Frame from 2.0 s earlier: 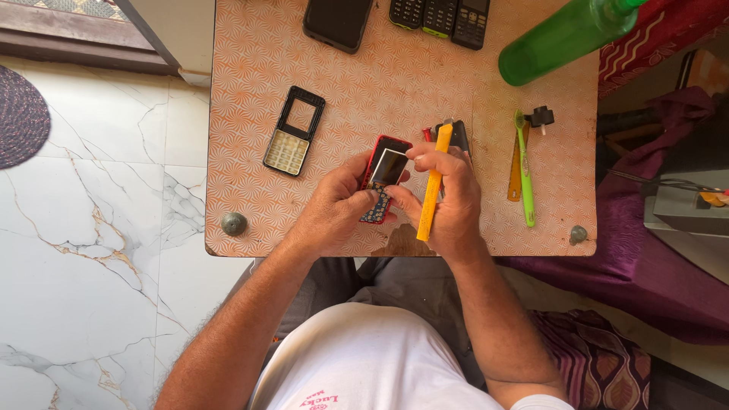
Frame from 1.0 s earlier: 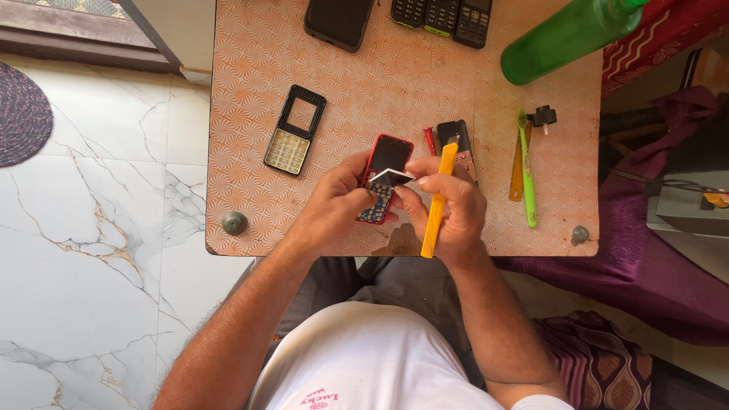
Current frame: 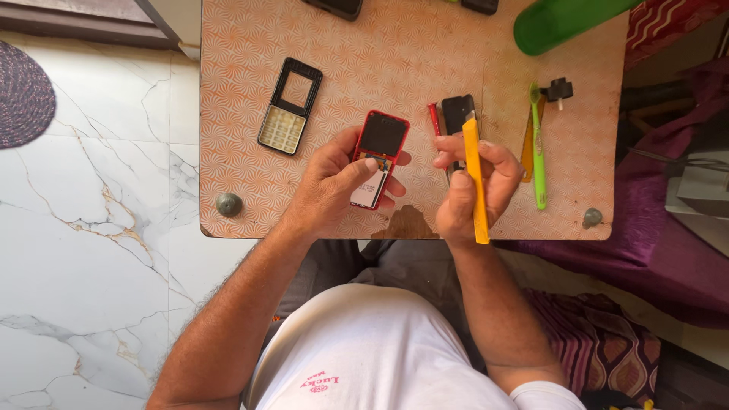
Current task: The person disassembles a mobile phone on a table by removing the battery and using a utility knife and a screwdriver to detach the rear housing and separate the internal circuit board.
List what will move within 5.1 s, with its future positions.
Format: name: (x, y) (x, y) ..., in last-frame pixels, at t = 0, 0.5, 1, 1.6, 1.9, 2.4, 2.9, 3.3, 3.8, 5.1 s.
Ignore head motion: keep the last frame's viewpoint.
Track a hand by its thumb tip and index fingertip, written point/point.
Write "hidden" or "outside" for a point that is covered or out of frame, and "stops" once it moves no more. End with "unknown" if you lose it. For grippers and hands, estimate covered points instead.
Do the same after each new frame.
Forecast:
red mobile phone body: (376, 161) (379, 161) (382, 160) (379, 158) (380, 155) (377, 156) (376, 157) (381, 163) (382, 168) (387, 184)
yellow utility knife: (475, 179) (472, 185) (467, 176) (457, 178) (448, 175) (456, 167) (456, 163) (465, 187) (480, 176) (458, 142)
black square pad: (383, 134) (388, 137) (390, 137) (386, 134) (387, 129) (385, 129) (384, 130) (393, 140) (396, 146) (406, 167)
left hand: (375, 161)/(389, 135) (373, 157)/(394, 134) (370, 153)/(395, 136) (372, 150)/(392, 132) (374, 147)/(393, 125) (363, 139)/(390, 126) (353, 133)/(390, 137) (361, 139)/(396, 149) (363, 146)/(402, 166) (385, 165)/(407, 161)
right hand: (462, 180)/(480, 151) (452, 166)/(462, 154) (449, 155)/(457, 149) (438, 159)/(449, 152) (432, 155)/(440, 152) (441, 157)/(444, 150) (447, 157)/(447, 150) (447, 171)/(452, 166) (456, 167)/(465, 159) (425, 158)/(422, 142)

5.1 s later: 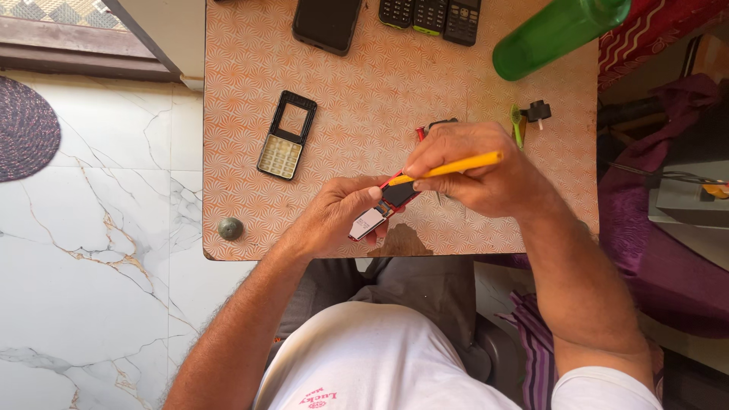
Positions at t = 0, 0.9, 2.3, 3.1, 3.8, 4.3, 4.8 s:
red mobile phone body: (383, 208) (379, 210) (381, 203) (376, 197) (368, 193) (372, 193) (376, 184)
yellow utility knife: (445, 170) (437, 184) (485, 160) (458, 198) (429, 211) (466, 166) (474, 167)
black square pad: (400, 192) (393, 197) (396, 183) (401, 190) (409, 225) (418, 219) (418, 219)
left hand: (379, 191)/(401, 186) (375, 188)/(400, 189) (371, 182)/(396, 198) (362, 173)/(390, 187) (341, 164)/(380, 180) (361, 178)/(382, 173) (364, 171)/(385, 166)
right hand: (416, 185)/(412, 171) (410, 199)/(405, 184) (449, 164)/(451, 162) (407, 195)/(423, 183) (414, 220)/(421, 209) (460, 157)/(433, 167) (452, 152)/(457, 145)

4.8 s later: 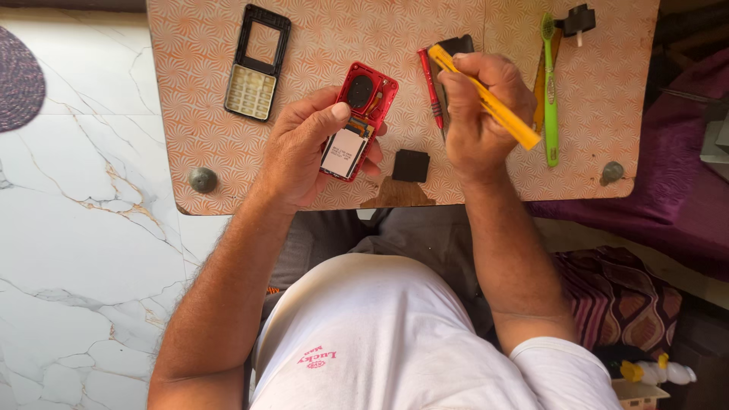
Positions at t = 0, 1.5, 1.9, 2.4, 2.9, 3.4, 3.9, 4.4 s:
red mobile phone body: (358, 122) (357, 109) (349, 98) (340, 103) (345, 109) (350, 112) (351, 120) (355, 118)
yellow utility knife: (483, 97) (470, 85) (459, 79) (460, 63) (453, 58) (487, 90) (427, 133) (426, 125)
small black oval speaker: (360, 91) (354, 79) (346, 72) (338, 75) (345, 84) (352, 87) (353, 91) (358, 91)
left hand: (340, 105)/(370, 99) (313, 83)/(369, 87) (292, 71)/(368, 90) (276, 74)/(361, 86) (279, 84)/(364, 98) (291, 83)/(371, 98) (298, 88)/(373, 101) (297, 89)/(375, 106)
right hand: (454, 76)/(462, 66) (453, 63)/(450, 48) (439, 64)/(453, 50) (442, 45)/(454, 34) (437, 44)/(449, 31) (460, 79)/(481, 71) (390, 124)/(407, 116) (404, 117)/(401, 107)

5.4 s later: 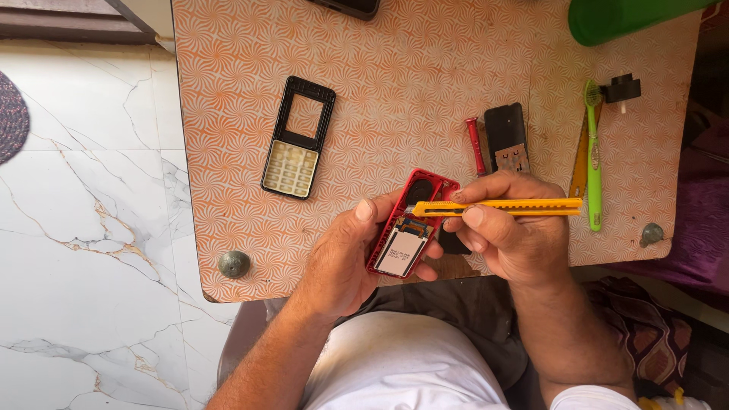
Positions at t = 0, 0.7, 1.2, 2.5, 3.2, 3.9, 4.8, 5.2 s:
red mobile phone body: (412, 223) (410, 223) (409, 224) (408, 224) (406, 222) (402, 220) (398, 216) (401, 211)
yellow utility knife: (497, 207) (479, 266) (455, 271) (515, 247) (462, 213) (563, 160) (650, 151) (646, 138)
small black oval speaker: (419, 191) (418, 194) (416, 194) (425, 196) (416, 188) (461, 157) (460, 81) (460, 81)
left hand: (360, 199)/(433, 196) (355, 200)/(427, 200) (354, 202)/(427, 202) (356, 202)/(427, 201) (359, 203)/(420, 191) (356, 200)/(418, 191) (346, 197)/(414, 182) (350, 197)/(413, 182)
right hand: (477, 213)/(468, 199) (445, 255)/(444, 246) (423, 260)/(428, 255) (489, 240)/(502, 227) (419, 211)/(434, 203) (493, 165)/(533, 144) (618, 165)/(641, 127) (629, 157)/(655, 103)

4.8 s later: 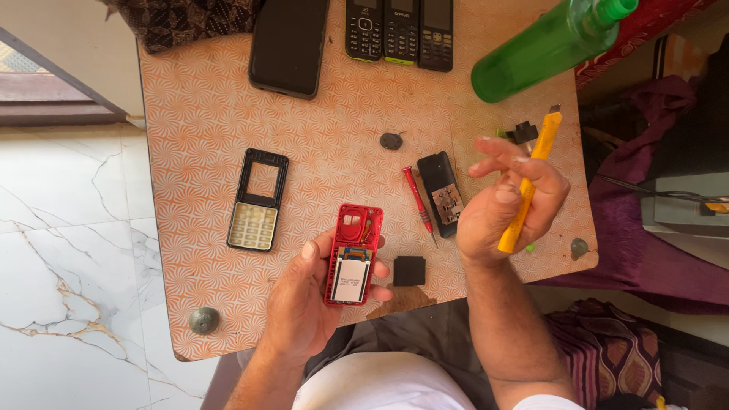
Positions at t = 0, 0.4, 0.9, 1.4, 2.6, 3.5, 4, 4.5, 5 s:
yellow utility knife: (530, 181) (526, 172) (522, 170) (523, 168) (519, 167) (473, 271) (458, 241) (449, 253) (432, 256)
left hand: (305, 244)/(365, 225) (309, 243)/(365, 224) (314, 241)/(374, 229) (314, 239)/(375, 227) (312, 242)/(370, 227) (332, 246)/(372, 232) (346, 254)/(372, 220) (339, 249)/(365, 222) (342, 247)/(362, 215)
right hand: (509, 194)/(522, 164) (515, 187)/(528, 146) (516, 191)/(527, 144) (519, 189)/(527, 139) (513, 185)/(519, 139) (461, 270)/(455, 246) (428, 235)/(440, 228) (430, 235)/(441, 235) (415, 238)/(425, 236)

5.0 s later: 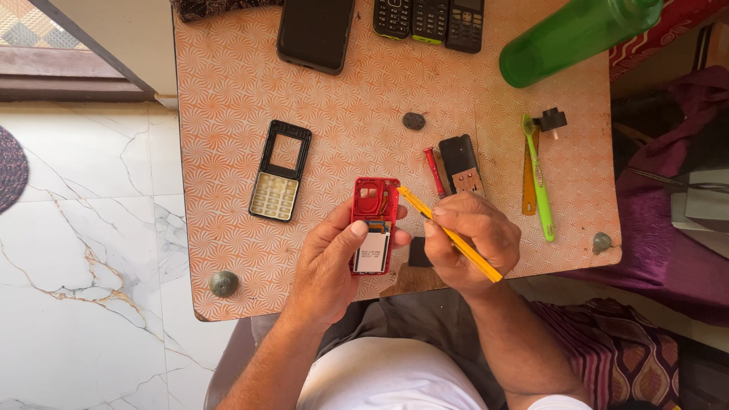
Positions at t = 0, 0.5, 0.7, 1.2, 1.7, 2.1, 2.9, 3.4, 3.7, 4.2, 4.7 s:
yellow utility knife: (450, 233) (455, 222) (456, 221) (461, 215) (448, 238) (443, 238) (483, 223) (466, 198) (467, 198) (470, 182) (474, 180)
right hand: (434, 217)/(444, 213) (439, 212)/(447, 206) (441, 214)/(449, 206) (448, 209)/(455, 201) (431, 224)/(444, 219) (426, 224)/(439, 219) (456, 216)/(464, 209) (440, 204)/(458, 187) (439, 204)/(458, 187) (451, 189)/(463, 175) (458, 188)/(469, 172)

